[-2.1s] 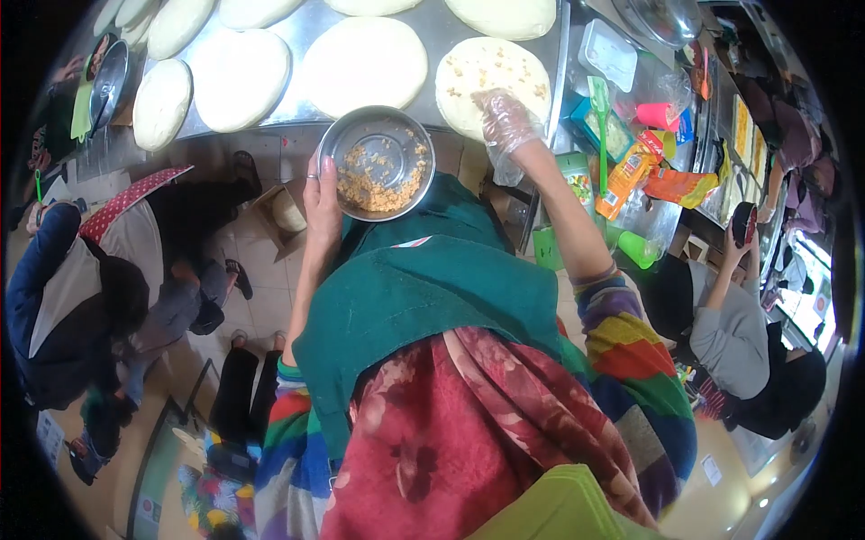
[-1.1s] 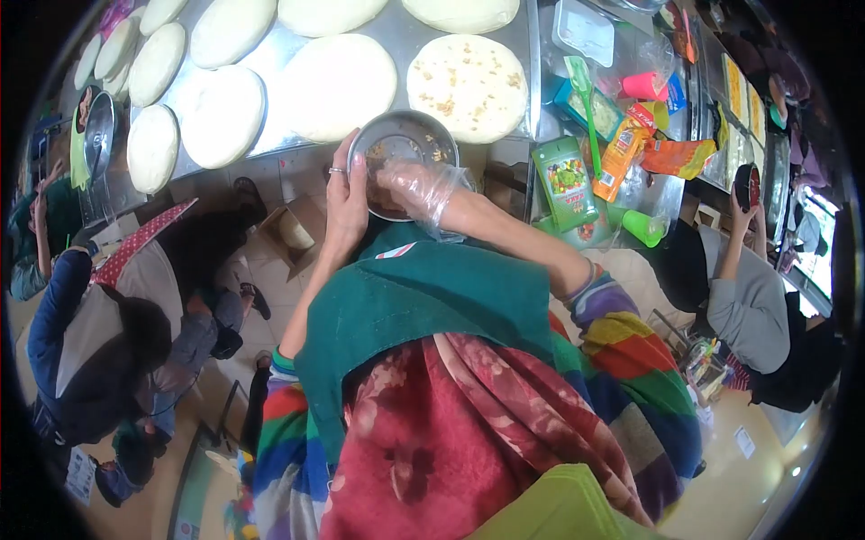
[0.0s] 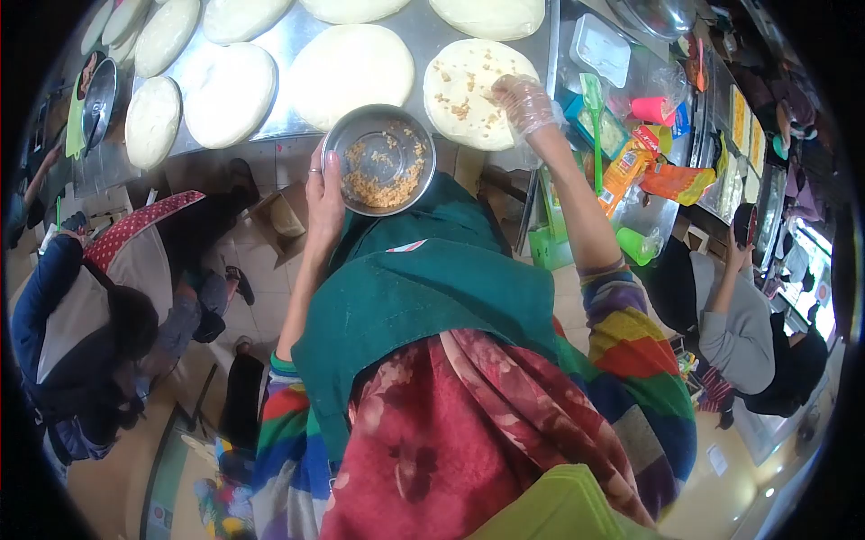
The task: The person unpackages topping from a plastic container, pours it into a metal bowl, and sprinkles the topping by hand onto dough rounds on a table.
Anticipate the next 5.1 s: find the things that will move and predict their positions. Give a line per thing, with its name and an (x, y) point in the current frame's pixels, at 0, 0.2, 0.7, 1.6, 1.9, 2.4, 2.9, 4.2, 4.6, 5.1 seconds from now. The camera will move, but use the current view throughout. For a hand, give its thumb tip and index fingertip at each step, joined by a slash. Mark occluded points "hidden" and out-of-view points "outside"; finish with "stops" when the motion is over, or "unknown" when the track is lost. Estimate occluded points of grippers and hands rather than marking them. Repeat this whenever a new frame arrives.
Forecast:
round metal bowl: (378, 161) (377, 161) (378, 158) (370, 156) (369, 155) (367, 162) (405, 147) (386, 142) (369, 149) (358, 157)
left hand: (331, 155)/(334, 137) (329, 156)/(332, 138) (329, 154)/(332, 136) (321, 157)/(323, 138) (321, 155)/(322, 137) (317, 163)/(317, 145) (358, 137)/(357, 113) (338, 133)/(341, 118) (319, 148)/(323, 131) (309, 159)/(311, 141)
right hand: (495, 92)/(498, 89) (517, 97)/(518, 95) (513, 125)/(508, 119) (487, 129)/(477, 124) (490, 94)/(484, 88) (471, 52)/(464, 43) (402, 164)/(389, 147) (519, 125)/(516, 119) (531, 66)/(528, 62) (508, 52)/(507, 51)

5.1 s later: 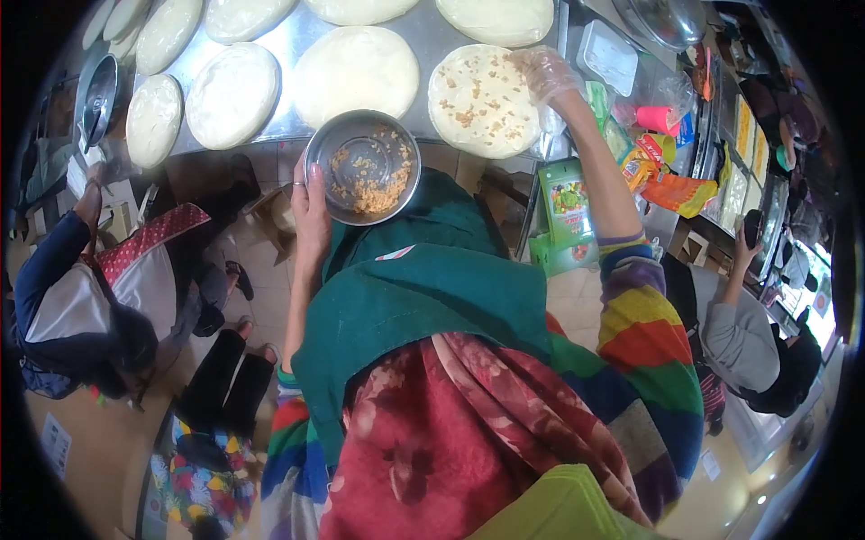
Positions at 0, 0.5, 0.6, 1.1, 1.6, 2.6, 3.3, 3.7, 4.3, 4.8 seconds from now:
round metal bowl: (362, 167) (347, 162) (339, 163) (291, 161) (313, 152) (388, 102) (345, 85) (350, 88) (338, 106) (330, 117)
left hand: (313, 169)/(315, 150) (298, 160)/(303, 139) (290, 159)/(296, 138) (244, 153)/(253, 133) (266, 135)/(277, 108) (347, 71)/(357, 57) (294, 69)/(305, 66) (302, 71)/(310, 66) (287, 92)/(296, 88) (281, 104)/(290, 96)
right hand: (516, 61)/(515, 59) (508, 91)/(503, 83) (508, 90)/(503, 81) (510, 102)/(507, 93) (321, 151)/(315, 130) (431, 86)/(420, 80) (537, 68)/(537, 69) (538, 68)/(540, 71) (486, 98)/(477, 90) (487, 129)/(477, 120)

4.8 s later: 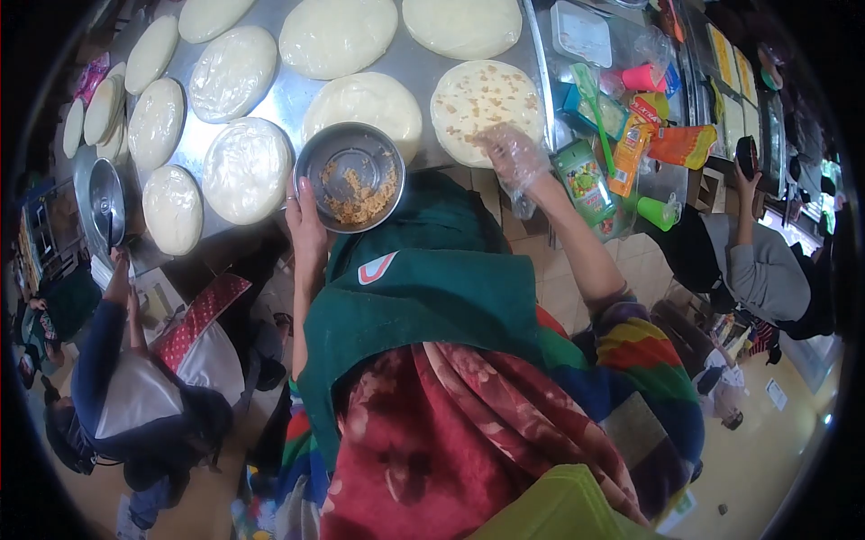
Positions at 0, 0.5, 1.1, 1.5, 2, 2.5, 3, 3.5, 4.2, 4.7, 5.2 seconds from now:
round metal bowl: (349, 178) (357, 173) (360, 155) (350, 143) (357, 111) (397, 69) (436, 63) (434, 48) (369, 114) (364, 129) (362, 137)
left hand: (301, 180)/(304, 166) (310, 176)/(313, 160) (309, 159)/(309, 147) (301, 151)/(300, 141) (306, 118)/(305, 107) (355, 68)/(342, 55) (394, 55)/(386, 44) (390, 40)/(388, 33) (320, 117)/(319, 110) (317, 136)/(315, 128) (314, 149)/(313, 136)
right hand: (492, 146)/(480, 140) (497, 166)/(492, 157) (515, 6)/(509, 5) outside (437, 6)/(425, 5) (415, 80)/(402, 69) (428, 90)/(421, 89) outside (486, 34)/(483, 32) (435, 29)/(431, 25) (421, 12)/(416, 11)

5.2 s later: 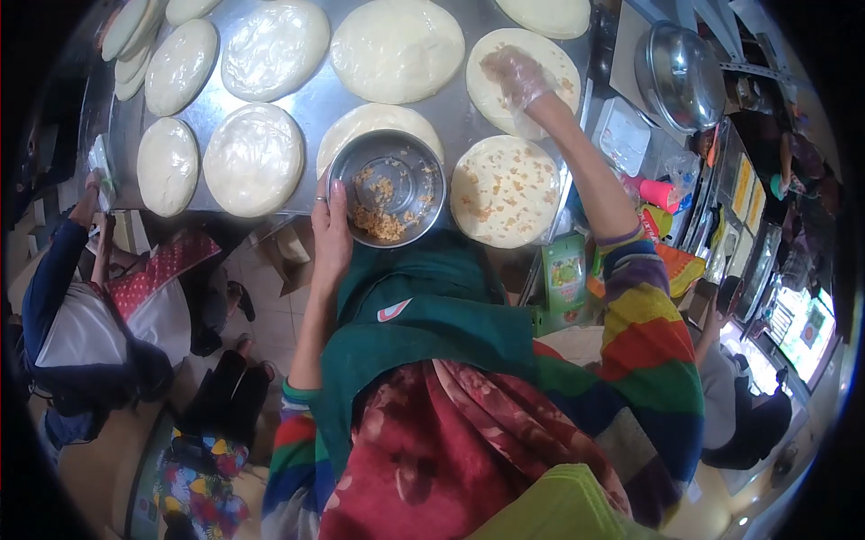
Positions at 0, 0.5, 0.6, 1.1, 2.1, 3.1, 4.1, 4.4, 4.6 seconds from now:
round metal bowl: (387, 188) (387, 186) (388, 185) (392, 179) (441, 138) (484, 127) (420, 132) stops
right hand: (492, 70)/(486, 65) (492, 83)/(482, 78) (496, 78)/(486, 70) (522, 38)/(521, 32) (468, 114)/(459, 97) (474, 156)/(470, 148) (538, 58)/(538, 55) (534, 63)/(531, 59) (559, 70)/(556, 68)

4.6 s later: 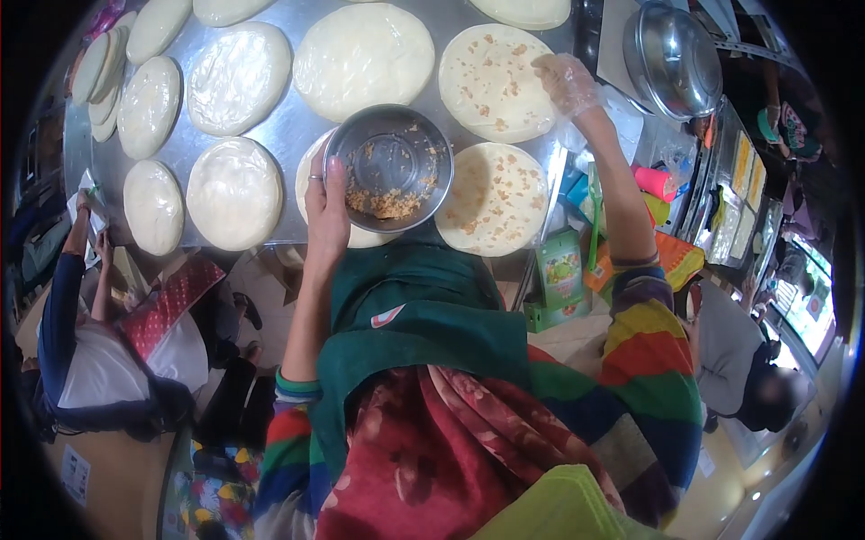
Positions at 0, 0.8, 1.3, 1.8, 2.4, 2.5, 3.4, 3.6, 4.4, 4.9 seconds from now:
round metal bowl: (388, 167) (388, 173) (434, 158) (454, 151) (425, 150) (416, 152) (386, 164) (382, 165) (337, 198) (361, 201)
left hand: (336, 160)/(339, 140) (335, 165)/(337, 144) (389, 148)/(383, 120) (411, 139)/(401, 111) (376, 140)/(372, 118) (367, 143)/(362, 121) (332, 163)/(329, 140) (329, 162)/(327, 139) (291, 189)/(290, 152) (313, 184)/(321, 152)
right hand: (540, 68)/(536, 64) (527, 93)/(528, 88) (484, 143)/(479, 134) (444, 178)/(437, 168) (528, 114)/(525, 107) (532, 109)/(529, 101) (504, 29)/(504, 24) (499, 31)/(503, 26) (348, 221)/(340, 205) (355, 221)/(350, 216)

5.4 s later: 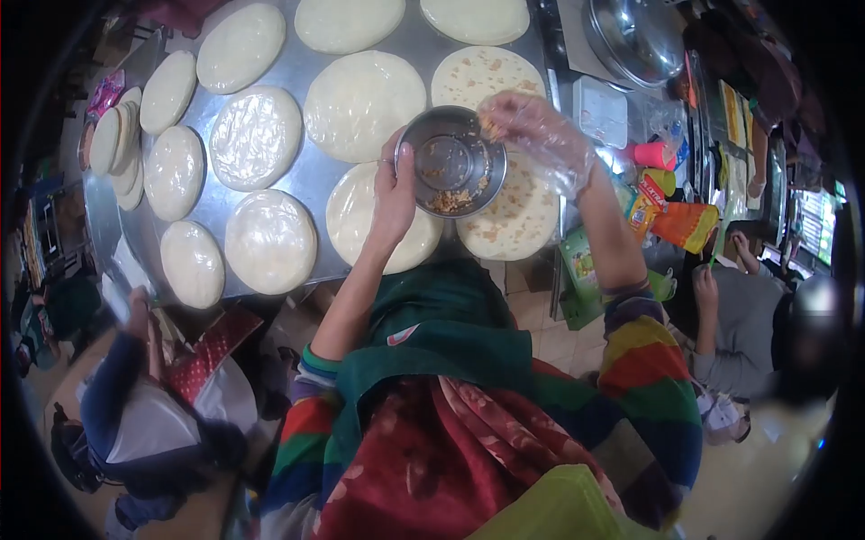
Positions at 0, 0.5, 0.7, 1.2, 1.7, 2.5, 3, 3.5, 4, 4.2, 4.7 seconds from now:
round metal bowl: (450, 161) (400, 166) (400, 170) (405, 171) (405, 174) (401, 153) (398, 139) (397, 113) (437, 91) (432, 90) (455, 84)
left hand: (404, 149)/(404, 133) (354, 167)/(356, 155) stops
right hand: (496, 114)/(480, 113) (490, 92)/(488, 89) (520, 83)/(514, 75) (488, 110)/(486, 106) (537, 36)/(530, 30) outside outside (455, 4)/(456, 0) (438, 115)/(416, 102) (466, 112)/(440, 101) (464, 117)/(450, 111)

